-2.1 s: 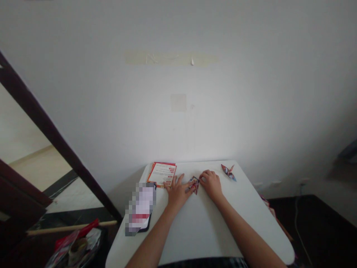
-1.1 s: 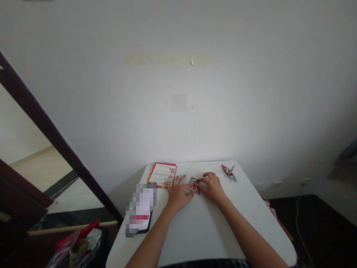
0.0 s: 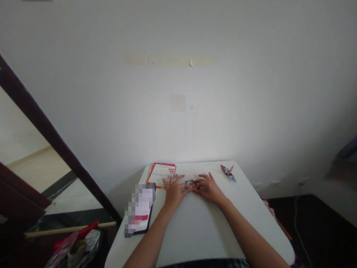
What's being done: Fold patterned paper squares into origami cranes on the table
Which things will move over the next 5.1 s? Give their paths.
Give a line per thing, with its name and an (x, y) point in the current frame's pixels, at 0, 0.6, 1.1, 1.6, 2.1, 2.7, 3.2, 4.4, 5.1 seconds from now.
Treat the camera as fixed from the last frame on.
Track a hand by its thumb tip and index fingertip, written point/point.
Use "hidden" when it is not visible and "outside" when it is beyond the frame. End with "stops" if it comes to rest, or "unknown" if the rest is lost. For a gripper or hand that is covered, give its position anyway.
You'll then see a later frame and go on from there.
right hand: (196, 193)/(196, 190) (198, 189)/(198, 188) (196, 187)/(198, 187) (195, 187)/(197, 188) (194, 185)/(197, 188) (195, 186)/(195, 185) (195, 187)/(194, 184) (195, 181)/(194, 181) (196, 180)/(195, 176)

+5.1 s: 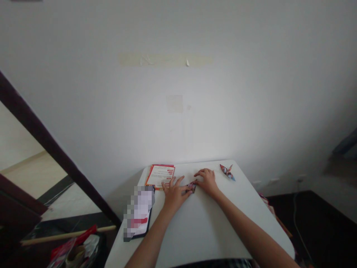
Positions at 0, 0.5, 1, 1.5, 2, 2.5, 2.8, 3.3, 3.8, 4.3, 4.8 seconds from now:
right hand: (195, 180)/(195, 177) (198, 186)/(196, 184) (199, 181)/(197, 181) (200, 179)/(197, 178) (199, 180)/(197, 179) (196, 182)/(197, 181) (195, 186)/(197, 180) (195, 190)/(197, 179) (195, 188)/(197, 179) (196, 189)/(197, 180) (196, 185)/(198, 179)

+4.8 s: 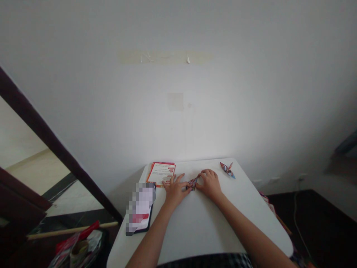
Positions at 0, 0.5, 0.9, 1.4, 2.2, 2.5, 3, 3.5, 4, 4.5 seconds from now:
right hand: (196, 183)/(198, 177) (199, 176)/(199, 176) (199, 175)/(199, 175) (198, 178)/(197, 176) (195, 189)/(197, 177) (195, 190)/(195, 177) (197, 186)/(196, 180) (197, 187)/(192, 185) (195, 189)/(192, 186) (195, 186)/(193, 186)

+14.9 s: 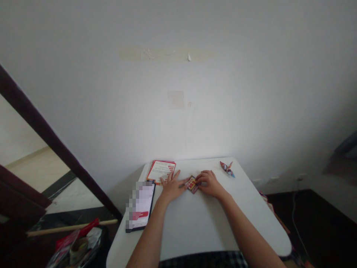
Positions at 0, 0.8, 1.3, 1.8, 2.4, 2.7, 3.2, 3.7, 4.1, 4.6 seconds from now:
right hand: (199, 187)/(195, 184) (197, 183)/(195, 182) (197, 179)/(196, 179) (198, 176)/(196, 177) (199, 182)/(194, 177) (197, 180)/(193, 176) stops

